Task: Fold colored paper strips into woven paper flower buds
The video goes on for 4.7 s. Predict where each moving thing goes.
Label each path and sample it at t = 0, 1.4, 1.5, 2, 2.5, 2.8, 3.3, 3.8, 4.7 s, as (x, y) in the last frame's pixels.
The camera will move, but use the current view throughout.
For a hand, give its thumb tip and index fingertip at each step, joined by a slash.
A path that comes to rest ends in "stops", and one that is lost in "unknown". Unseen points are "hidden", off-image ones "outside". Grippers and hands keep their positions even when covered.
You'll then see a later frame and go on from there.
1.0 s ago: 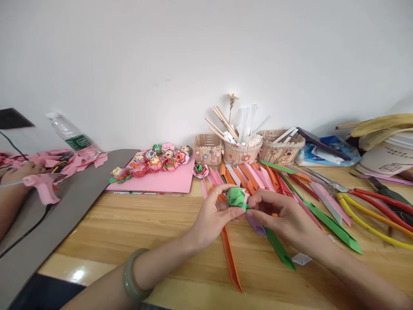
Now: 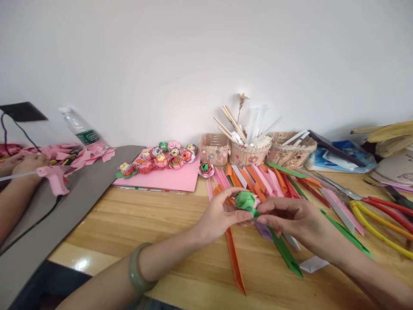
right hand: (256, 217)/(256, 223) (251, 217)/(253, 217) (251, 216)/(256, 220) (252, 215)/(258, 223) (255, 216)/(253, 214) (255, 214)/(258, 221) (258, 210)/(254, 219) (257, 209)/(248, 211) (254, 217)/(258, 225)

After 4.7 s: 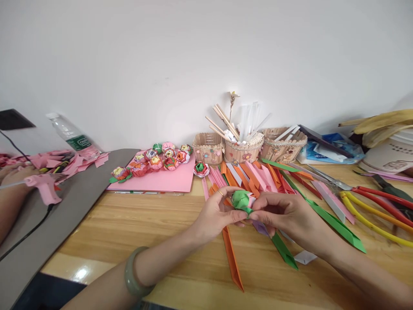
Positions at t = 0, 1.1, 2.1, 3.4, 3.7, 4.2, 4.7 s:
green and pink paper flower bud: (243, 201) (238, 198) (233, 195) (240, 192) (240, 192) (241, 195) (242, 197)
left hand: (251, 214)/(242, 192) (249, 209)/(238, 192) (243, 201)/(231, 187) (244, 201)/(235, 180) (245, 203)/(237, 181) (247, 208)/(237, 184) (249, 211)/(240, 187)
right hand: (247, 213)/(252, 221) (250, 207)/(251, 219) (252, 205)/(243, 197) (252, 203)/(253, 201) (252, 203)/(249, 206) (250, 205)/(250, 210) (252, 204)/(255, 212)

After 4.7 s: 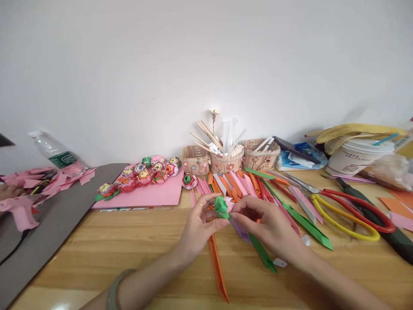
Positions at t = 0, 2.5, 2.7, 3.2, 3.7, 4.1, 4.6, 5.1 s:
dark smartphone: (296, 150) (282, 146) (282, 145) (288, 148) stops
left hand: (229, 219)/(222, 197) (228, 219)/(221, 197) (228, 218)/(222, 197) (229, 216)/(221, 195) (229, 217)/(221, 194) (229, 216)/(221, 194) (227, 213)/(219, 193) (224, 210)/(215, 192)
right hand: (231, 213)/(234, 221) (296, 151)/(289, 150) (294, 150)/(288, 150) (279, 152)/(274, 138) (280, 152)/(274, 135) (278, 153)/(275, 134) (252, 184)/(251, 187) (233, 211)/(230, 215)

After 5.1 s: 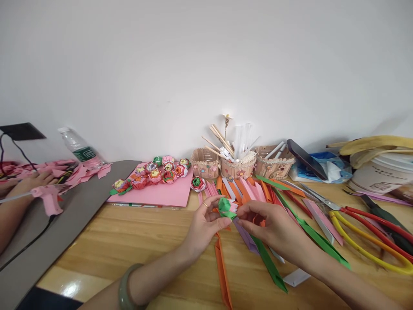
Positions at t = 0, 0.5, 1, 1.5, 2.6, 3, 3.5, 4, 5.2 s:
right hand: (242, 221)/(239, 224) (236, 220)/(233, 218) (233, 222)/(235, 216) (233, 225)/(234, 222) (238, 224)/(235, 226) (238, 225)/(234, 231) (236, 222)/(233, 228) (239, 223)/(234, 228) (236, 222)/(233, 224)

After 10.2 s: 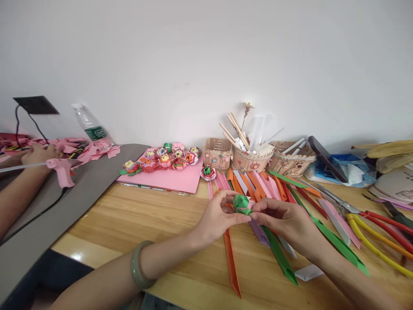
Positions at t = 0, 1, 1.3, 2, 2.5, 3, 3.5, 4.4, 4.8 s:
left hand: (254, 218)/(240, 198) (250, 213)/(239, 197) (248, 210)/(238, 194) (250, 213)/(239, 195) (247, 210)/(238, 194) (246, 209)/(238, 193) (246, 208)/(233, 195) (246, 205)/(235, 194) (248, 210)/(246, 193)
right hand: (250, 214)/(251, 219) (248, 215)/(252, 222) (249, 212)/(249, 218) (248, 217)/(251, 222) (248, 213)/(250, 220) (247, 211)/(248, 217) (254, 212)/(249, 211) (257, 200)/(252, 204) (255, 214)/(252, 205)

